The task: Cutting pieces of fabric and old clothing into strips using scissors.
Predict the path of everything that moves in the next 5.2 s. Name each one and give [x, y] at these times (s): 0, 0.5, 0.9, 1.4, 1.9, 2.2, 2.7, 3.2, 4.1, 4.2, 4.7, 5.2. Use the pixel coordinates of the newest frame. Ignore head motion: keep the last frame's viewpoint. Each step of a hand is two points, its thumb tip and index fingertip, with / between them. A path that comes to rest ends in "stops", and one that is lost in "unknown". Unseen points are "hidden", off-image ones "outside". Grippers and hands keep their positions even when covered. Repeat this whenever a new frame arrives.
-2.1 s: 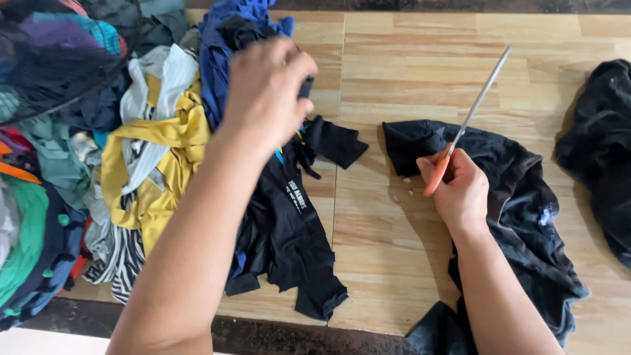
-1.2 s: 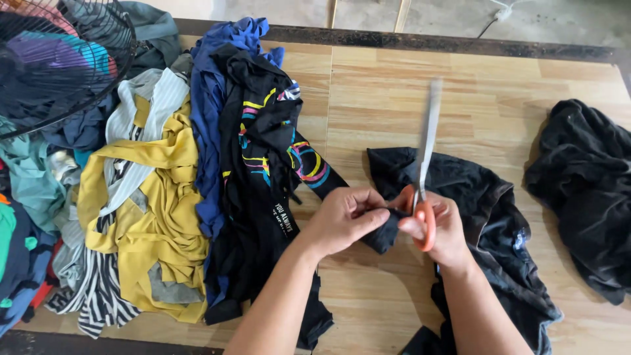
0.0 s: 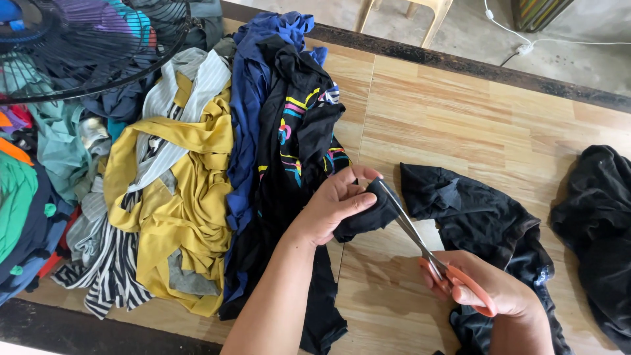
orange-handled scissors: [429, 256] [430, 258] [434, 259] [436, 263] [434, 262] [435, 260] [426, 260] [416, 255] [463, 187] [469, 190] [453, 223] outside
black fabric strip with colorful print: [347, 187] [346, 183] [344, 183] [342, 185] [342, 187] [342, 183] [343, 185] [344, 186] [345, 178] [343, 170] [330, 183] [330, 183]
left hand: [371, 197]/[373, 178] [376, 206]/[386, 184] [365, 210]/[386, 182] [374, 216]/[362, 214] [381, 225]/[387, 225] [379, 216]/[386, 199] [384, 225]/[387, 219] [386, 231]/[389, 223] [396, 214]/[398, 170] [381, 202]/[381, 168] [300, 180]/[293, 154] [416, 288]/[422, 232]
right hand: [459, 296]/[433, 289] [455, 293]/[440, 291] [464, 287]/[441, 290] [474, 287]/[461, 302] [471, 294]/[455, 302] [466, 284]/[452, 298] [458, 284]/[446, 301] [443, 284]/[432, 294] [450, 208]/[461, 210] [453, 211]/[461, 209] [445, 241]/[445, 224] outside

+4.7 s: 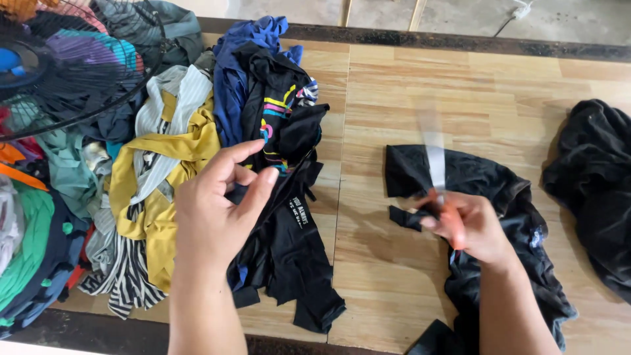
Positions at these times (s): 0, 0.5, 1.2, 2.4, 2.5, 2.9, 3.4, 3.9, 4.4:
orange-handled scissors: [439, 192] outside [566, 250] [449, 264] [440, 267] [482, 277] [486, 263] [486, 278] [480, 321]
black T-shirt top with collar and sleeves: [503, 222] [503, 222] [503, 222] [407, 150] [402, 148] [394, 150] [394, 149] [402, 150] [401, 151]
small black fabric scraps: [404, 217] [407, 224] [490, 113] [493, 128] stops
left hand: [264, 166]/[257, 142] [409, 259]/[411, 204] [487, 155]/[492, 107] [415, 165]/[398, 124] [421, 192]/[414, 151] [424, 283]/[425, 249] [403, 229]/[403, 228] [417, 281]/[434, 277] [414, 293]/[416, 283]
right hand: [433, 211]/[431, 193] outside [512, 263]/[511, 258] [427, 290]/[432, 273] [424, 289]/[429, 274] [459, 301]/[460, 300] [488, 287]/[473, 310] [492, 297]/[466, 309] [490, 345]/[466, 354]

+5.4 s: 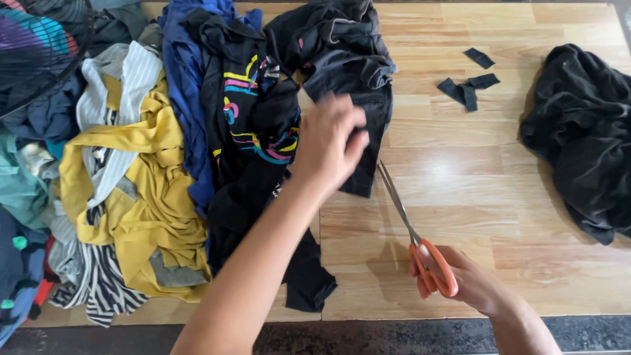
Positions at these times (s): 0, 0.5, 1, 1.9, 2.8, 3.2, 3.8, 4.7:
orange-handled scissors: [414, 237] [406, 247] [406, 261] [407, 254] [406, 253] [406, 246] [402, 226] [398, 215]
black T-shirt top with collar and sleeves: [350, 74] [340, 85] [342, 92] [341, 98] [343, 99] [342, 101] [345, 104] [345, 110]
left hand: [365, 138]/[358, 117] [352, 200]/[353, 193] [363, 210]/[353, 187] [364, 209]/[363, 208] [369, 213]/[367, 211] [374, 221]/[372, 221] [377, 230]/[372, 234] [379, 258]/[384, 244]
right hand: [419, 246]/[415, 276] [405, 255]/[404, 280] [408, 271]/[417, 304] [407, 262]/[405, 280] [403, 261]/[408, 285] [405, 254]/[409, 284] [406, 234]/[408, 267] [402, 225]/[409, 259]

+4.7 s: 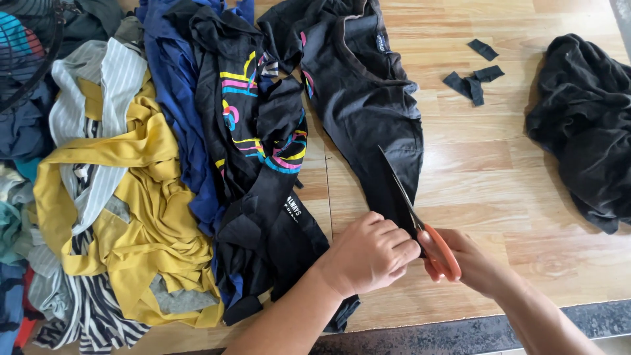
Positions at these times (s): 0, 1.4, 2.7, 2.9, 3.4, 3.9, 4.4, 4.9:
orange-handled scissors: [414, 217] [406, 195] [412, 195] [411, 196] [409, 184] [401, 169] [418, 184] [408, 177]
black T-shirt top with collar and sleeves: [363, 108] [367, 113] [377, 131] [380, 135] [385, 140] [388, 141] [403, 154] [405, 161]
left hand: [403, 267]/[409, 253] [406, 275]/[414, 269] [413, 288]/[416, 272] [414, 287]/[412, 274] [421, 302]/[420, 292] [422, 315]/[421, 303] [422, 280]/[423, 251] [427, 287]/[424, 270]
right hand: [421, 228]/[426, 261] [410, 203]/[417, 237] [416, 201]/[425, 236] [418, 206]/[428, 237] [413, 192]/[428, 228] [404, 174]/[423, 212] [425, 190]/[426, 221] [412, 184]/[425, 221]

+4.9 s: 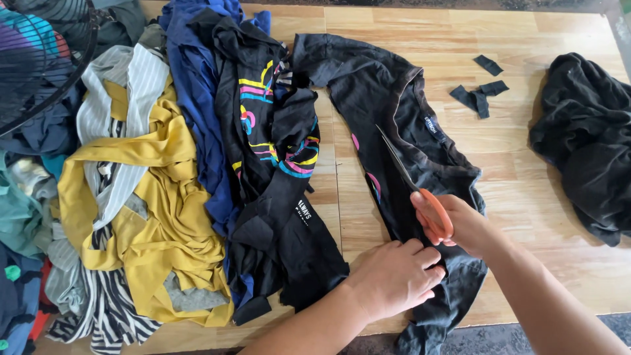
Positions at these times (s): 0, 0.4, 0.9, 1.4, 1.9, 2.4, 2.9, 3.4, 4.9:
orange-handled scissors: [412, 187] [402, 169] [394, 162] [423, 185] [446, 171] [468, 191] [456, 222] [477, 241] [417, 191]
black T-shirt top with collar and sleeves: [409, 173] [413, 172] [414, 172] [412, 175] [416, 181] [421, 166] [416, 167] [415, 153] [414, 177]
left hand: [430, 294]/[428, 278] [429, 315]/[430, 300] [432, 334]/[432, 319] [429, 293]/[434, 265] [444, 253]/[447, 224] [373, 76]/[357, 42] [379, 128]/[371, 94] [401, 106]/[383, 59] [394, 215]/[396, 203]
right hand: [416, 194]/[429, 231] [406, 173]/[415, 214] [400, 164]/[406, 203] [431, 187]/[437, 230] [448, 174]/[455, 213] [477, 195]/[474, 233] [461, 232]/[462, 258] [479, 253]/[491, 276] [424, 196]/[425, 232]

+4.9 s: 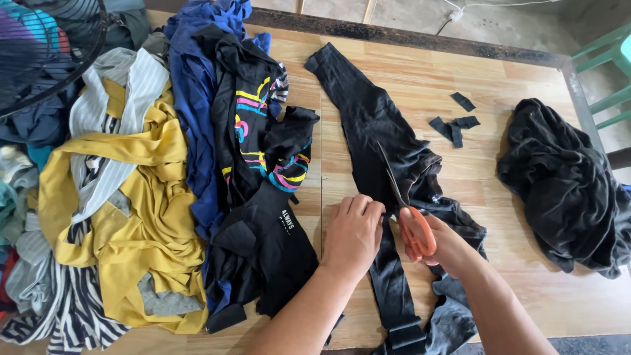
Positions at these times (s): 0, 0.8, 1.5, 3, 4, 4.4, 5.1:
orange-handled scissors: [401, 202] [394, 176] [392, 162] [444, 245] [397, 191] [397, 193] [394, 177]
black T-shirt top with collar and sleeves: [399, 187] [391, 186] [392, 184] [410, 196] [410, 189] [412, 189] [412, 182]
left hand: [380, 222]/[382, 211] [379, 227]/[380, 213] [379, 228]/[378, 217] [376, 212]/[376, 207] [379, 217]/[378, 190] [376, 215]/[377, 194] [374, 218]/[379, 196]
right hand: [407, 206]/[406, 241] [401, 177]/[405, 218] [396, 164]/[408, 198] [452, 247]/[454, 279] [403, 197]/[409, 233] [402, 196]/[409, 230] [399, 182]/[413, 216]

